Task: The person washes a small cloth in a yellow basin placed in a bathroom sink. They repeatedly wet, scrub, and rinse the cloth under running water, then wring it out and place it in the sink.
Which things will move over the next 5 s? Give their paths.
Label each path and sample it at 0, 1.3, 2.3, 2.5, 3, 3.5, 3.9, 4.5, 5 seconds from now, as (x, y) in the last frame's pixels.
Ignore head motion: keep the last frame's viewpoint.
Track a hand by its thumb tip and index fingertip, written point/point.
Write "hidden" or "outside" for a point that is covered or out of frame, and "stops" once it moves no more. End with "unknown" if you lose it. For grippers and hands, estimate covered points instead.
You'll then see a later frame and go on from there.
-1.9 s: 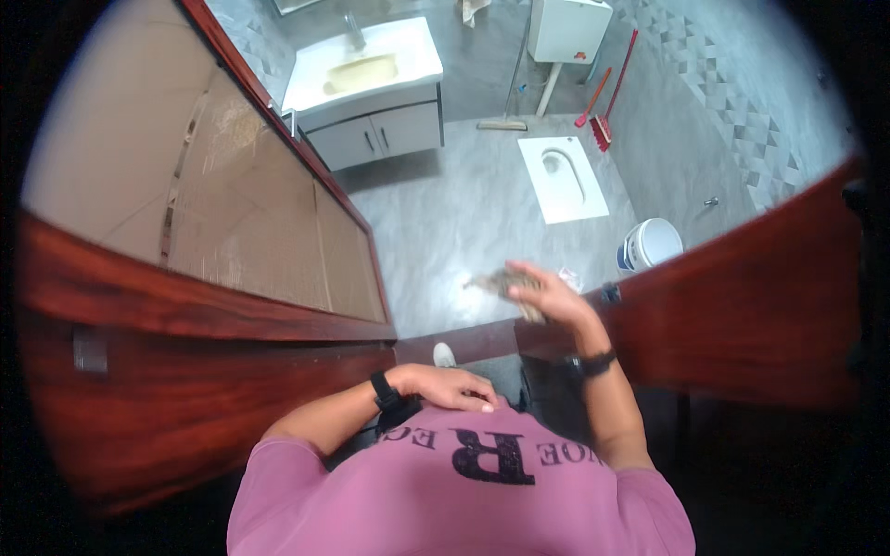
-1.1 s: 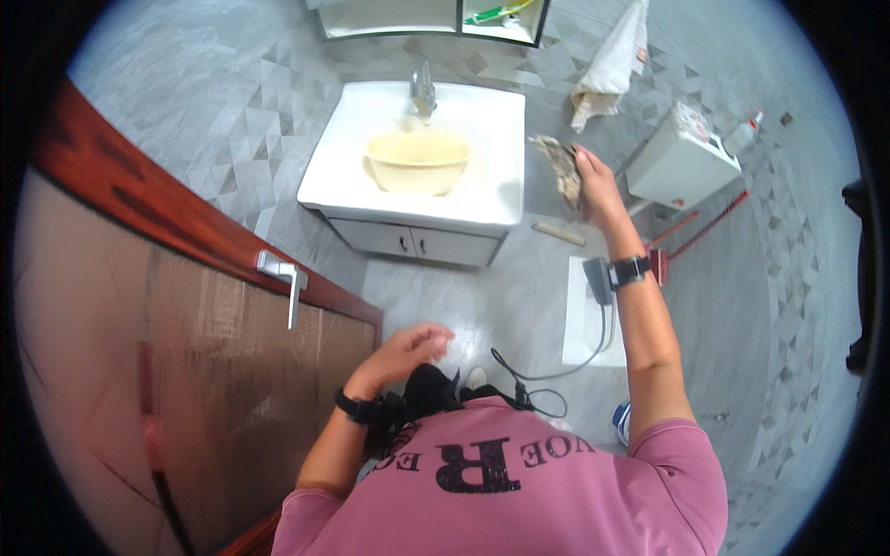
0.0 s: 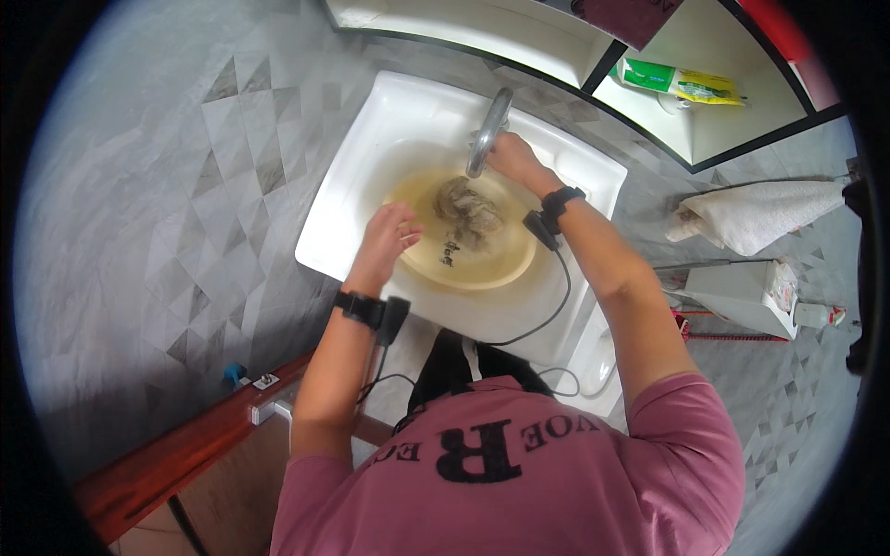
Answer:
small gray-brown cloth: (469, 211) (456, 211) (451, 210) (463, 208) (452, 233) (430, 220) (433, 219) (448, 215) (425, 222)
left hand: (402, 205)/(408, 204) (425, 183)/(432, 202) (445, 191)/(458, 195) (445, 187)/(452, 189) (428, 214)/(443, 219) (418, 193)/(439, 205) (432, 192)/(450, 196) (423, 209)/(427, 210) (413, 191)/(430, 201)
right hand: (477, 151)/(482, 149) (480, 214)/(476, 205) (450, 201)/(454, 200) (480, 207)/(485, 209) (481, 247)/(477, 229) (421, 203)/(426, 204) (442, 192)/(444, 196) (476, 231)/(473, 210) (413, 218)/(412, 216)

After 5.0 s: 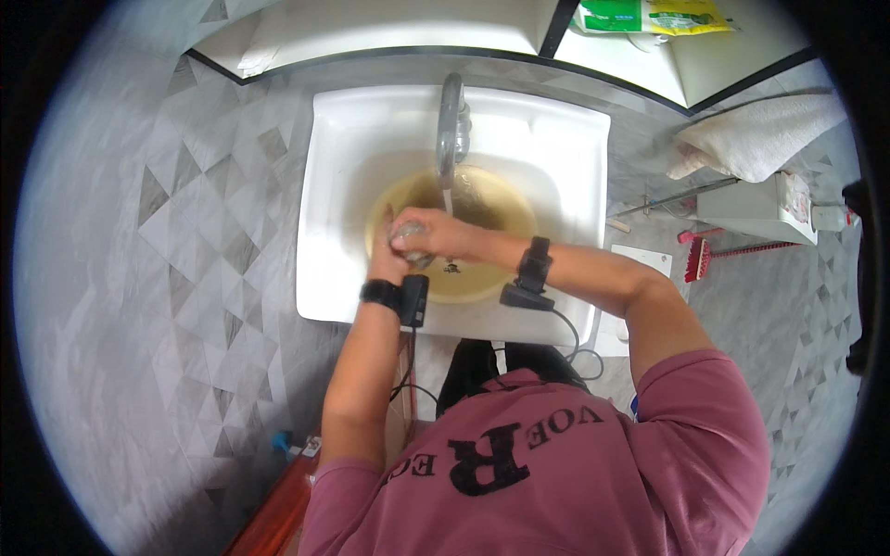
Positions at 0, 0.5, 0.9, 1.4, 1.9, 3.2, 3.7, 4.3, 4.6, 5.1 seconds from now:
small gray-brown cloth: (414, 239) (428, 224) (442, 207) (414, 238) (410, 238) (397, 202) (426, 231) (448, 230) (424, 205) (339, 211)
left hand: (391, 208)/(413, 211) (396, 196)/(420, 196) (377, 217)/(382, 224) (390, 204)/(417, 214) (408, 202)/(428, 200) (368, 194)/(403, 191) (433, 220)/(426, 209) (435, 191)/(445, 188) (436, 187)/(427, 186) (312, 185)/(313, 189)
right hand: (400, 243)/(399, 238) (426, 205)/(437, 207) (482, 231)/(473, 219) (419, 236)/(403, 227) (404, 219)/(400, 202) (412, 240)/(415, 231) (422, 206)/(410, 220) (427, 242)/(430, 248) (410, 245)/(423, 236) (471, 298)/(470, 280)

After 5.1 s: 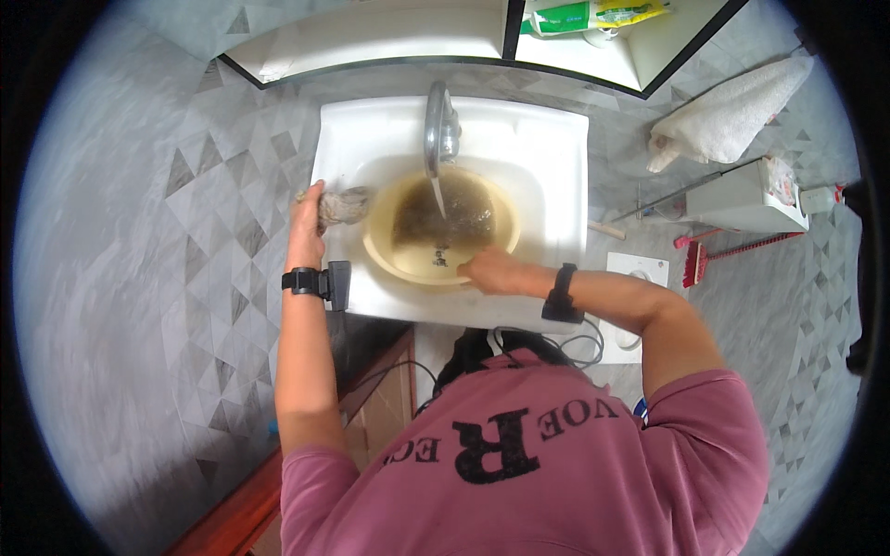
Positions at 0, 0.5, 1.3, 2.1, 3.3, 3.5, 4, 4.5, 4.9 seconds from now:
small gray-brown cloth: (342, 207) (317, 225) (398, 211) (418, 199) (420, 233) (419, 236) (414, 229) (398, 223) (405, 214)
yellow plastic basin: (441, 225) (430, 238) (455, 227) stops
left hand: (318, 182)/(319, 188) (281, 214)/(299, 205) (374, 188)/(378, 188) (404, 190)/(412, 187) (397, 211)/(407, 211) (396, 209)/(407, 210) (389, 205)/(398, 209) (371, 195)/(374, 199) (393, 173)/(397, 193)
right hand: (462, 289)/(462, 273) (463, 244)/(454, 234) (480, 291)/(482, 275) (434, 184)/(439, 182) (787, 205)/(790, 189) (785, 204)/(785, 193) (781, 198)/(780, 194) (788, 200)/(788, 191) (796, 237)/(793, 218)

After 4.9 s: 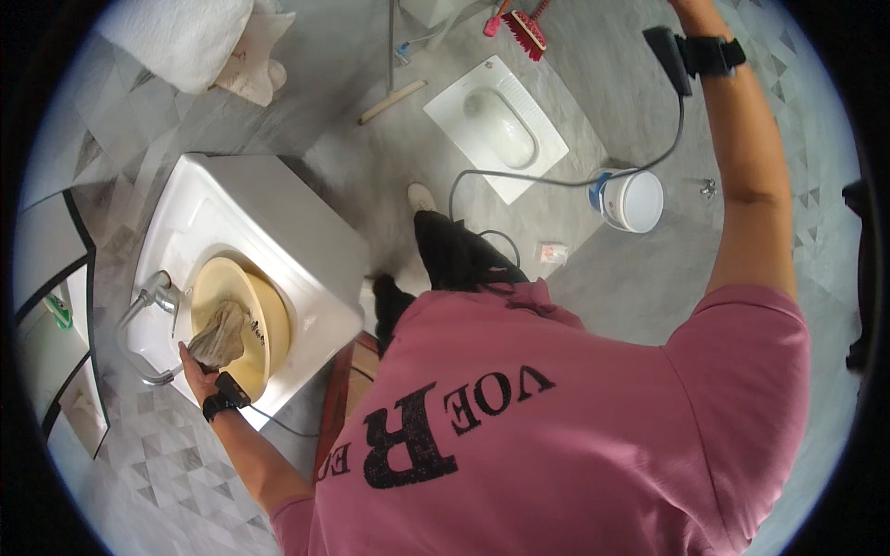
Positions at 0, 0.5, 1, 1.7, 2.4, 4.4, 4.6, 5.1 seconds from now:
small gray-brown cloth: (218, 338) (220, 347) (221, 341) (237, 317) (221, 346) (239, 322) (238, 320) (217, 357)
left hand: (182, 338)/(201, 332) (192, 334)/(200, 323) (188, 356)/(193, 343) (203, 328)/(219, 312) (215, 323)/(221, 309) (211, 339)/(225, 329) (216, 338)/(234, 328) (202, 341)/(208, 325)
right hand: outside (233, 329)/(228, 321) (218, 309)/(227, 303) (242, 298)/(243, 284) (198, 371)/(204, 340) (235, 289)/(232, 284) (242, 311)/(231, 298) (202, 368)/(192, 355)

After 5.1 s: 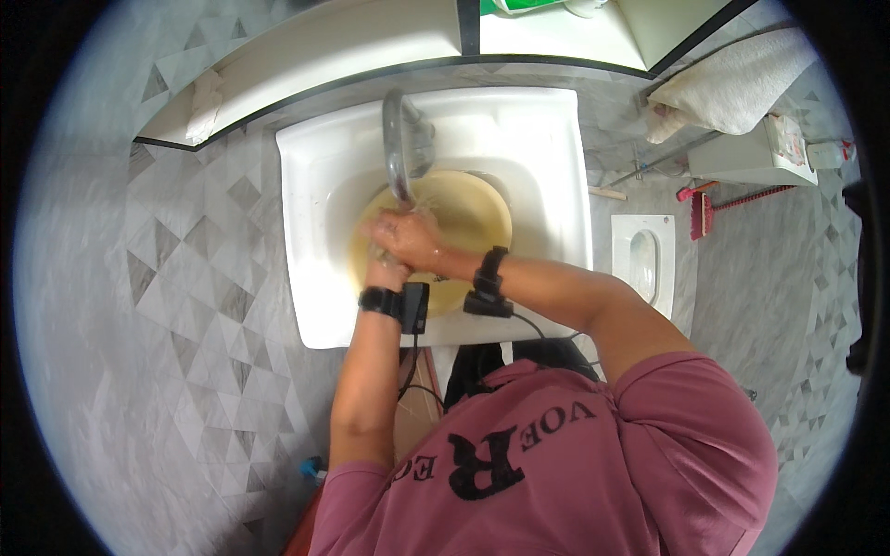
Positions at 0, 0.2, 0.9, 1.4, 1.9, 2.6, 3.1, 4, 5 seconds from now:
small gray-brown cloth: (391, 245) (419, 238) (399, 231) (400, 222) (436, 220) (421, 224) (424, 220) (417, 231) (426, 219)
left hand: (382, 217)/(403, 210) (387, 207)/(405, 205) (380, 198)/(381, 206) (387, 206)/(387, 198) (407, 199)/(404, 199) (390, 189)/(392, 182) (391, 216)/(411, 207) (404, 205)/(415, 199) (398, 203)/(415, 194)
right hand: (375, 237)/(374, 216) (418, 213)/(413, 194) (439, 196)/(434, 195) (420, 214)/(419, 218) (431, 180)/(429, 170) (429, 181)/(424, 171) (408, 195)/(414, 189) (387, 216)/(396, 221) (405, 213)/(415, 206)

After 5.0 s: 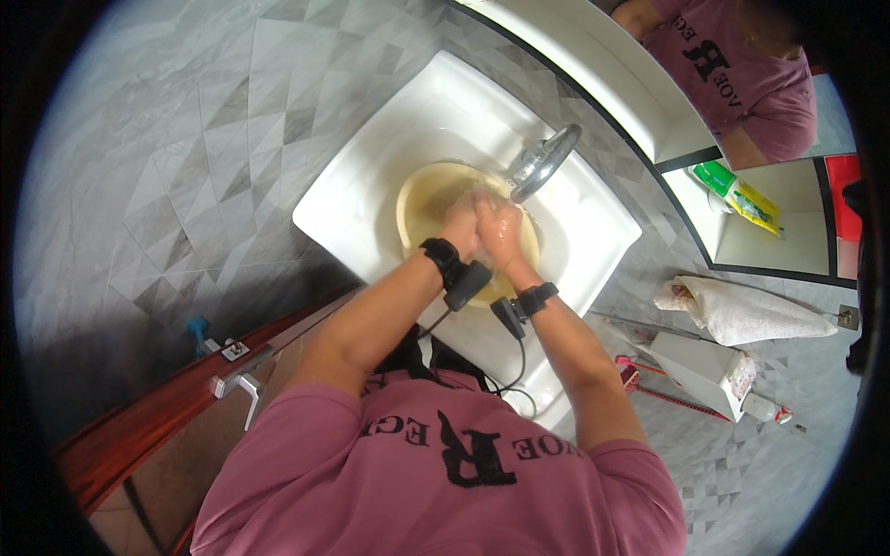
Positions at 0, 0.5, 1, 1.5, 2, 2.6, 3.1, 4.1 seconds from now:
small gray-brown cloth: (481, 215) (489, 211) (494, 228) (482, 214) (475, 220) (491, 215) (475, 218) (480, 227)
left hand: (474, 186)/(488, 192) (470, 184)/(484, 204) (487, 187)/(498, 197) (465, 174)/(469, 185) (469, 186)/(488, 195) (465, 170)/(481, 185) (489, 211)/(496, 206) (481, 193)/(500, 202)
right hand: (477, 198)/(482, 199) (507, 198)/(506, 189) (500, 190)/(504, 199) (500, 210)/(506, 193) (481, 194)/(473, 198) (512, 203)/(515, 203) (484, 191)/(484, 200) (489, 190)/(490, 201)

